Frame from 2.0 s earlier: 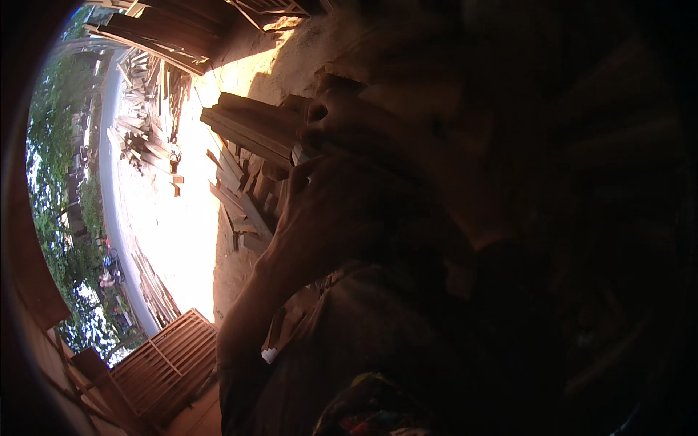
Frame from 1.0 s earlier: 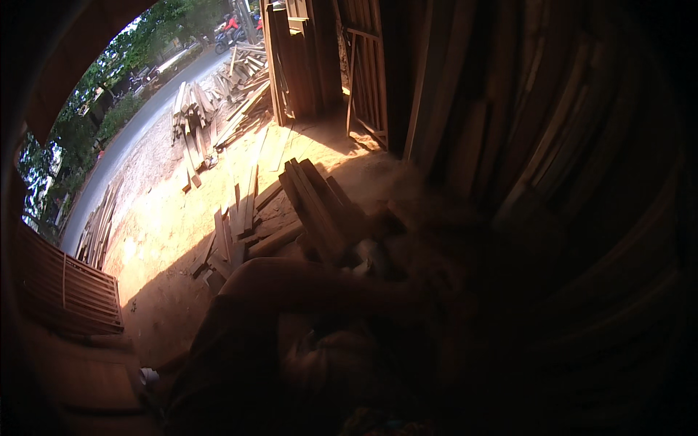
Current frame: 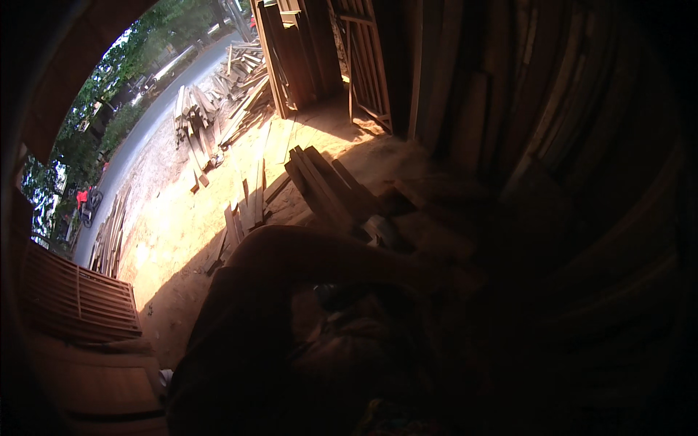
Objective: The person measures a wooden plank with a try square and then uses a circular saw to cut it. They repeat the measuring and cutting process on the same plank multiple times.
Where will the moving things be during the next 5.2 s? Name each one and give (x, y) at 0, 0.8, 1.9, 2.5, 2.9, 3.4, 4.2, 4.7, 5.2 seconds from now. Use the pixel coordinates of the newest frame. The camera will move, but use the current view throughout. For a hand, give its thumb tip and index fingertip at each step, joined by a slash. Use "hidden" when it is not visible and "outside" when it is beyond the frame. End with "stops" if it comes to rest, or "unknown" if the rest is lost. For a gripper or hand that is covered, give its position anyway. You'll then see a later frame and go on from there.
handheld circular saw: (366, 264) (378, 287) (376, 285) (376, 282) (375, 280) (361, 277) (349, 276) (396, 354) (375, 351)
left hand: (433, 291)/(442, 284) (410, 290)/(414, 285) (406, 291)/(415, 286) (404, 293)/(422, 289) (406, 288)/(418, 285) (415, 276)/(447, 260) (325, 273)/(316, 247) (433, 366)/(447, 339) (473, 383)/(484, 371)
right hand: (436, 295)/(437, 292) (426, 296)/(426, 291) (419, 294)/(413, 293) (417, 308)/(424, 295) (419, 307)/(431, 294) (375, 306)/(392, 274) (386, 307)/(395, 299) (430, 373)/(440, 362) (396, 381)/(409, 362)

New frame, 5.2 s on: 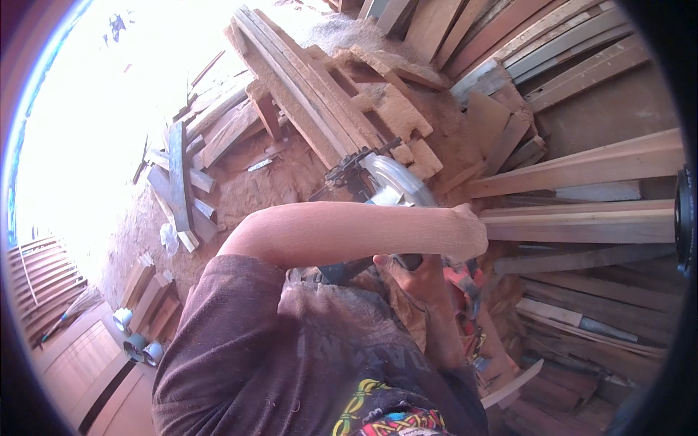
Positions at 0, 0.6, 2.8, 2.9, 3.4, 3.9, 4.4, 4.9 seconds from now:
handheld circular saw: (384, 218) (373, 227) (352, 192) (351, 190) (343, 179) (338, 170) (332, 163) (327, 156)
left hand: (449, 262)/(456, 250) (443, 218)/(452, 203) (370, 128)/(337, 128) (369, 126)/(336, 127) (362, 115)/(328, 120) (355, 109)/(323, 114) (348, 104)/(318, 109) (343, 96)/(312, 106)
right hand: (377, 259)/(389, 236) (371, 258)/(383, 249) (349, 233)/(358, 222) (347, 231)/(357, 220) (339, 218)/(350, 209) (332, 210)/(344, 201) (324, 201)/(337, 192) (317, 194)/(329, 186)

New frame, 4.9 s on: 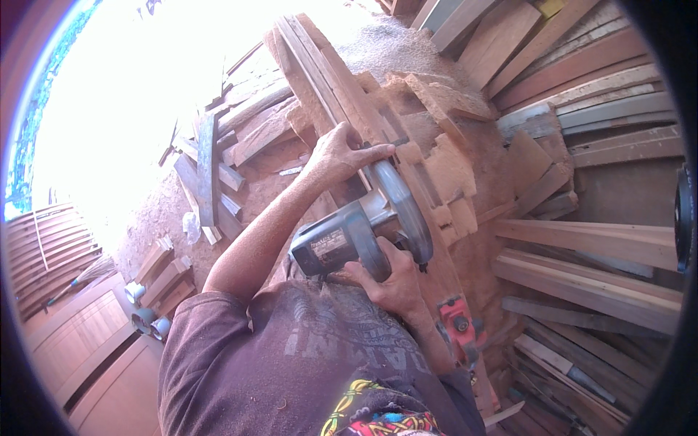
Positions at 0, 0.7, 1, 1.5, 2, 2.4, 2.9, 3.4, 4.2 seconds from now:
handheld circular saw: (364, 220) (358, 209) (355, 203) (350, 193) (346, 186) (343, 179) (342, 172) (340, 164) (333, 153)
left hand: (391, 152)/(355, 148) (383, 143)/(349, 138) (379, 137)/(346, 133) (352, 131)/(339, 123) (337, 139)/(330, 114) (331, 133)/(325, 109) (329, 125)/(323, 102) (331, 116)/(322, 95) (323, 109)/(316, 86)
right hand: (350, 266)/(362, 257) (342, 255)/(355, 246) (338, 249)/(351, 239) (332, 241)/(347, 230) (326, 230)/(342, 221) (324, 224)/(339, 213) (320, 215)/(337, 205) (318, 203)/(334, 193) (306, 188)/(323, 180)

